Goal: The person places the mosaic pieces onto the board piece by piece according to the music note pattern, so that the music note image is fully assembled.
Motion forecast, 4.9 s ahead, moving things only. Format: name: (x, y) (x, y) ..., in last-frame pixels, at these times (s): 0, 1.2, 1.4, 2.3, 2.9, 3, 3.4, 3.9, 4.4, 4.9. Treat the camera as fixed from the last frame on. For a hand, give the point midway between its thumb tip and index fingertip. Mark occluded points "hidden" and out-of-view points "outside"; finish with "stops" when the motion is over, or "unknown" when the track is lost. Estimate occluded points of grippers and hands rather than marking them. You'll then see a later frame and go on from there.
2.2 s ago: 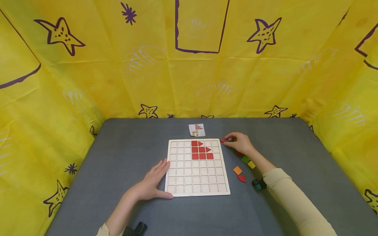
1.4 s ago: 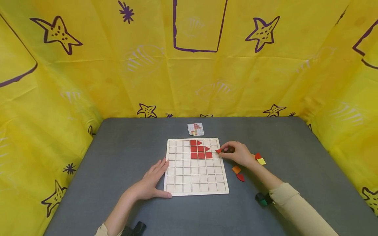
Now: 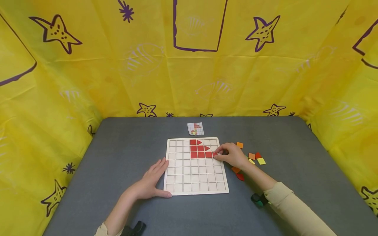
orange square tile: (240, 145) (240, 145) (240, 145) (214, 154) (196, 161) stops
right hand: (213, 156) (242, 147) (242, 147) (215, 157) (197, 164) (197, 164) (195, 164) (202, 161) (227, 157) (244, 160)

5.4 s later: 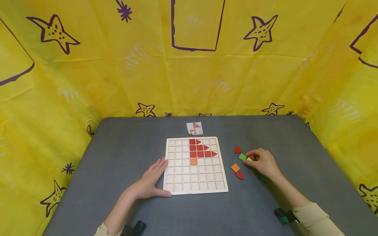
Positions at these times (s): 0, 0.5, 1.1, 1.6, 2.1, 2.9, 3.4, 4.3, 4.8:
light green square tile: (243, 157) (228, 156) (198, 167) (194, 169) stops
orange square tile: (235, 168) (235, 168) (235, 168) (235, 168) (235, 168) (235, 167) (233, 167) (213, 168) (195, 177)
right hand: (244, 160) (229, 159) (198, 169) (195, 170) (205, 167) (234, 169) (231, 168) (213, 171) (195, 179)

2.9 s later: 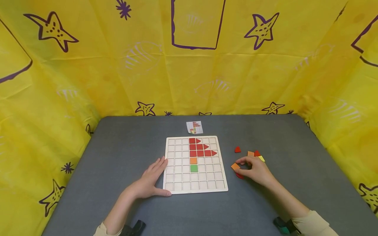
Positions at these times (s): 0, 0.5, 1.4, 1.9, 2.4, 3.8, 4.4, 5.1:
orange square tile: (235, 167) (233, 166) (213, 167) (195, 176) stops
red quarter-circle tile: (239, 176) (239, 176) (239, 176) (239, 176) (239, 176) (240, 171) (239, 171) (206, 182)
right hand: (234, 168) (231, 167) (213, 170) (195, 178) (194, 178) (239, 171) (237, 173) (202, 184)

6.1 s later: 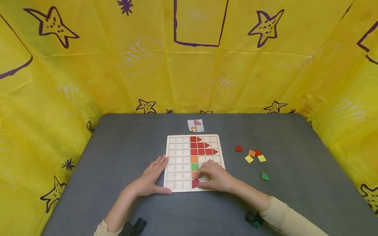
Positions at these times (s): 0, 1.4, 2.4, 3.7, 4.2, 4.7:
yellow square tile: (249, 159) (249, 159) (219, 162) (187, 175) stops
right hand: (194, 184) (251, 162) (220, 165) (189, 176) (222, 164) (254, 160)

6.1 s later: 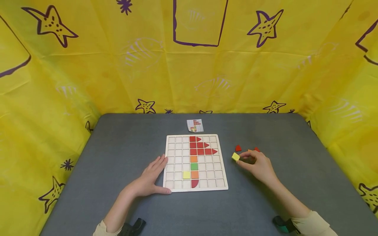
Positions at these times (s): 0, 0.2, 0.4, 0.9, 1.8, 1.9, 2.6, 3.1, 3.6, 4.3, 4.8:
yellow square tile: (236, 157) (227, 159) (214, 164) (193, 178) (187, 184) stops
orange square tile: (251, 152) (251, 152) (251, 152) (251, 152) (251, 152) (251, 152) (251, 153) (250, 153) (248, 153) (221, 160) (197, 170)
right hand: (238, 161) (228, 164) (215, 169) (193, 181) (191, 183) (194, 180) (246, 157) (252, 155) (249, 155) (222, 163) (196, 173)

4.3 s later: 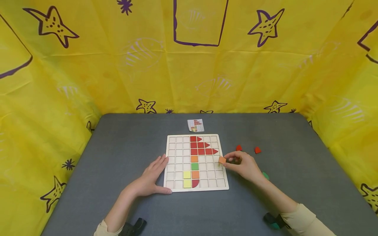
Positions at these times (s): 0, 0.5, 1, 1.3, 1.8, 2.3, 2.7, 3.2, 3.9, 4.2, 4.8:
orange square tile: (222, 160) (197, 170) (180, 176) stops
dark green quarter-circle tile: (266, 176) (266, 176) (266, 176) (266, 176) (266, 176) (266, 176) (265, 176) (255, 173) (238, 167) (236, 167) (233, 164)
right hand: (222, 163) (196, 173) (180, 178) (179, 177) (208, 175) (250, 176) (264, 179) (254, 175) (237, 170) stops

